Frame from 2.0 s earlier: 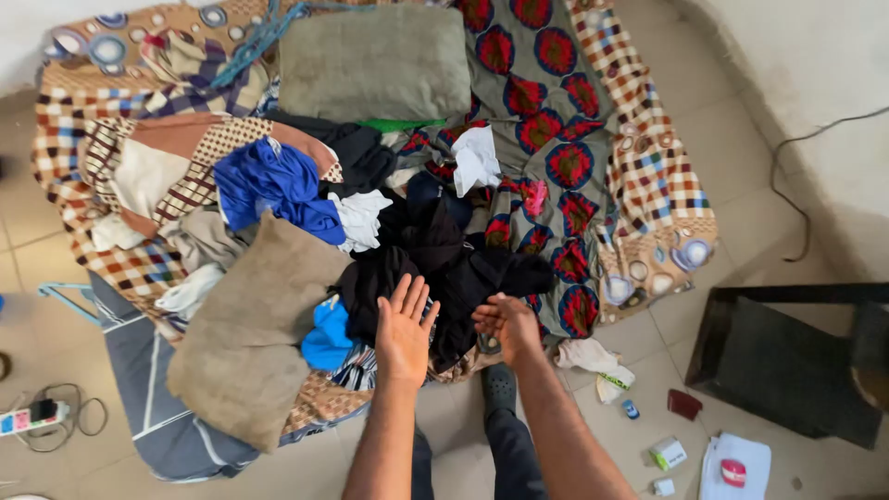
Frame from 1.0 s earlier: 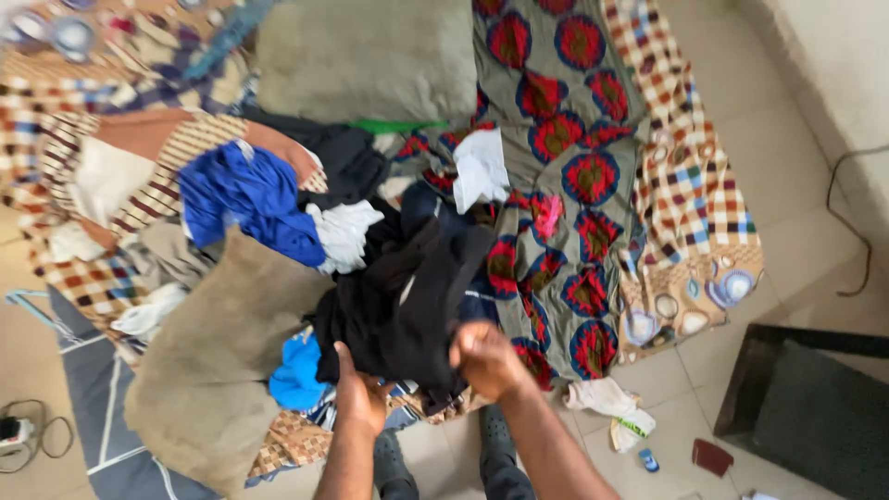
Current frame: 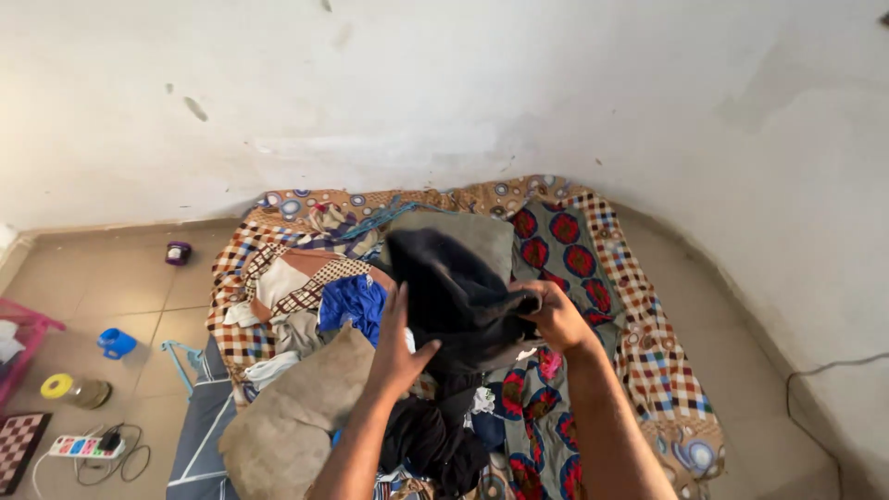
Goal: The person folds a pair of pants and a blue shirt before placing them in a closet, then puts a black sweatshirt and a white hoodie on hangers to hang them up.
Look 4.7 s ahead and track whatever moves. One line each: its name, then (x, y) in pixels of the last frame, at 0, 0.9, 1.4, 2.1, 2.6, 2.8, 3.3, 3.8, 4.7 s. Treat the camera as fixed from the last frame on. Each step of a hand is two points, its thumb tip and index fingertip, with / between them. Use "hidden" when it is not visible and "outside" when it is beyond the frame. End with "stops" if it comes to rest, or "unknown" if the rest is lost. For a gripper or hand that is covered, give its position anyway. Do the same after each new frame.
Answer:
black shorts with white logo: (456, 299) (484, 289) (433, 274) (392, 274) (391, 296) (373, 310) (426, 289) (443, 305) (416, 309)
left hand: (438, 344)/(403, 290) (341, 268)/(347, 261) (274, 177)/(283, 179) (212, 181)/(226, 163) (207, 195)/(224, 186) (210, 194)/(228, 176) (271, 240)/(269, 209) (307, 186)/(294, 196) (376, 228)/(380, 199)
right hand: (517, 314)/(510, 297) (630, 219)/(614, 171) (561, 221)/(572, 212) (575, 221)/(550, 206) (585, 264)/(564, 264) (568, 290)/(564, 273) (644, 230)/(648, 212) (597, 189)/(601, 195) (498, 255)/(508, 231)

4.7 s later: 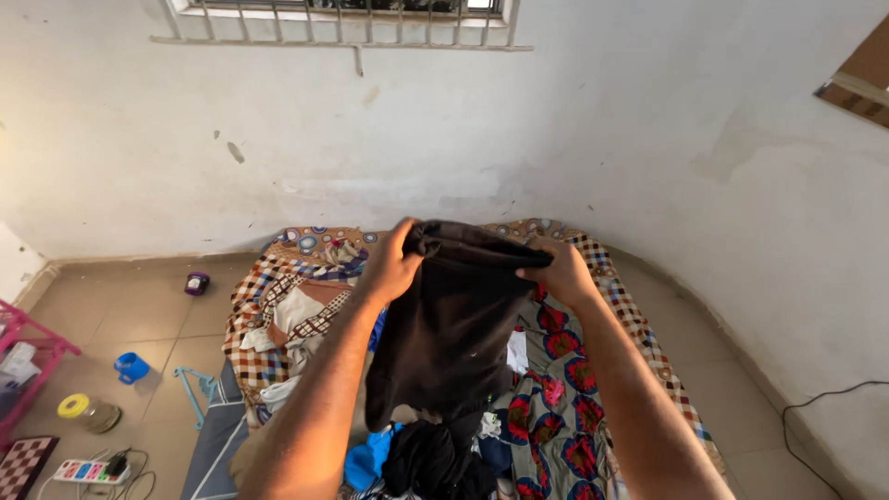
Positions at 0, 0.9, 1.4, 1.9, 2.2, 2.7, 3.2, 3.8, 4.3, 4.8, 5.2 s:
black shorts with white logo: (451, 319) (454, 373) (468, 315) (560, 352) outside outside hidden hidden hidden hidden hidden
left hand: (423, 252)/(426, 229) (417, 337)/(407, 324) (431, 318)/(433, 287) (498, 263)/(527, 266) (621, 481)/(642, 449) outside outside unknown
right hand: (518, 276)/(524, 258) (497, 344)/(502, 349) (531, 333)/(540, 319) (689, 330)/(700, 324) outside outside unknown

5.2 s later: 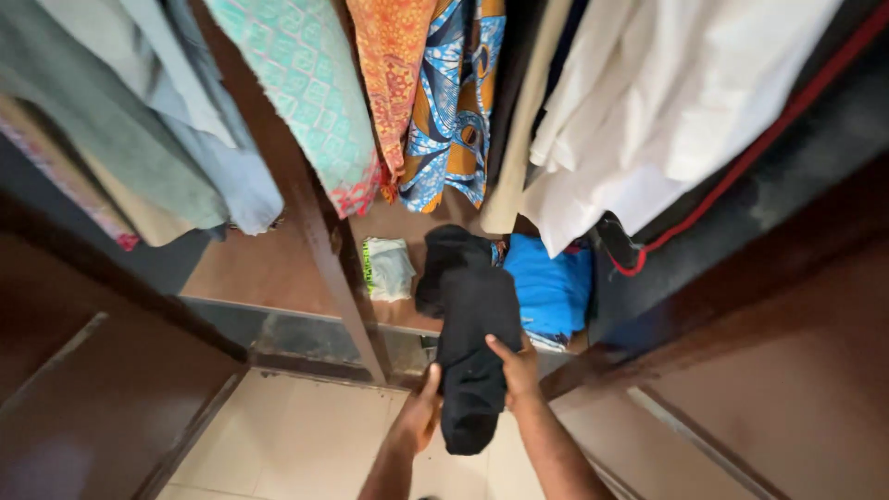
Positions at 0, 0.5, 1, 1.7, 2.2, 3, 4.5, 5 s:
black shorts with white logo: (475, 354) (470, 263) (432, 245) (455, 467) hidden hidden hidden hidden
left hand: (434, 366)/(445, 363) (448, 277)/(436, 269) (423, 318)/(424, 316) outside unknown
right hand: (487, 338)/(498, 323) (491, 252)/(507, 249) (429, 258)/(439, 238) outside unknown

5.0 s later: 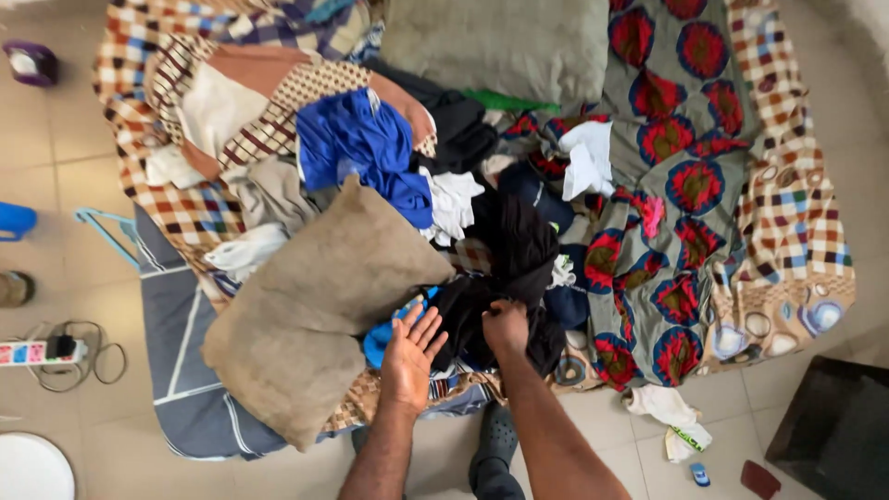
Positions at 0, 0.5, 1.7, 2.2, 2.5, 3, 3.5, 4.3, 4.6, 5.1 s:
dark brownish-black pants: (479, 322) (473, 317) outside outside outside outside outside outside outside hidden
left hand: (393, 321)/(421, 303) (389, 349)/(412, 339) unknown
right hand: (483, 312)/(496, 300) (501, 324)/(505, 312) unknown

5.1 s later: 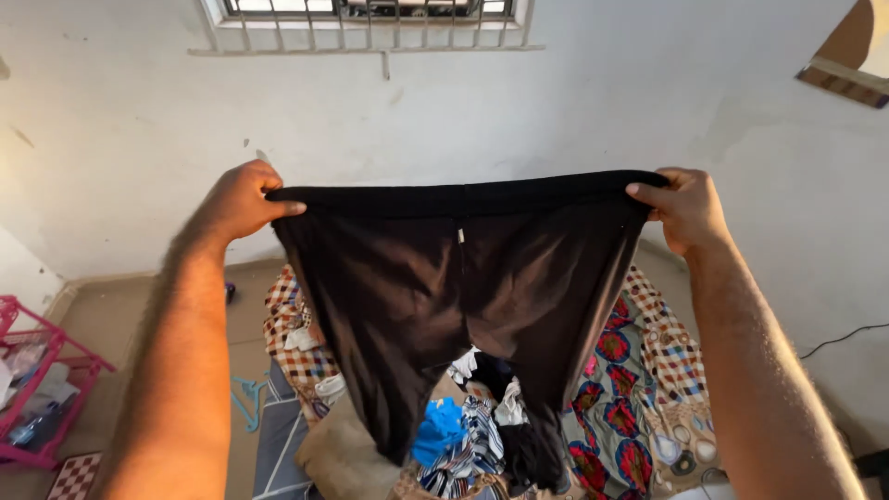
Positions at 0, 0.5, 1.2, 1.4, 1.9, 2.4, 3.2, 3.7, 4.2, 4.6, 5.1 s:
dark brownish-black pants: (461, 285) (465, 272) (476, 324) (473, 314) (450, 325) (472, 304) (474, 274) (454, 416) (459, 356) (448, 353) (466, 318)
left hand: (300, 211)/(275, 192) (315, 179)/(303, 168) (495, 256)/(485, 213) (466, 245)/(472, 210) (432, 233)/(434, 201) (405, 229)/(416, 209) (381, 326)/(425, 340) (428, 349)/(435, 341) (424, 322)/(413, 325) (417, 327)/(419, 282) (406, 202)/(393, 167)
right hand: (631, 191)/(634, 189) (617, 172)/(625, 173) (495, 235)/(489, 222) (525, 219)/(521, 200) (474, 349)/(472, 294) (556, 238)/(564, 229) (516, 358)/(491, 353) (530, 345)/(525, 349) (491, 358)/(511, 308) (503, 325)/(501, 310) (547, 213)/(547, 206)

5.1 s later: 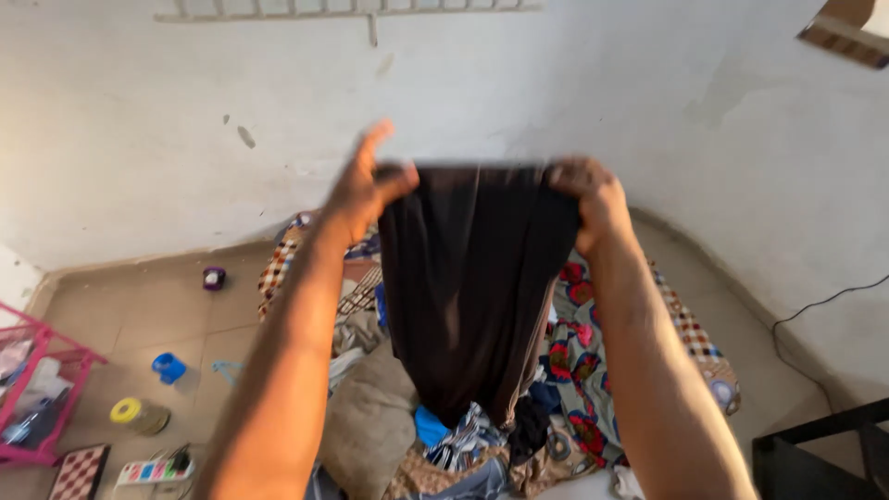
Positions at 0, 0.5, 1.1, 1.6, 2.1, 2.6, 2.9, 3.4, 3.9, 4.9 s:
dark brownish-black pants: (472, 285) (471, 374) (467, 352) (490, 220) (475, 242) (494, 304) (497, 303) (478, 315) (477, 284) (410, 240)
left hand: (404, 164)/(387, 125) (417, 318)/(420, 327) (440, 333)/(435, 310) (432, 259)/(429, 218) (410, 215)/(418, 204) (405, 242)/(428, 249) (445, 271)/(440, 258) (424, 267)/(416, 279) (411, 238)/(419, 253) (367, 231)/(402, 210)
right hand: (556, 170)/(555, 162) (539, 324)/(503, 342) (515, 326)/(510, 330) (549, 253)/(558, 215) (548, 225)/(543, 212) (553, 238)/(549, 228) (560, 242)/(551, 237) (520, 296)/(523, 271) (538, 246)/(549, 213) (513, 286)/(513, 261)

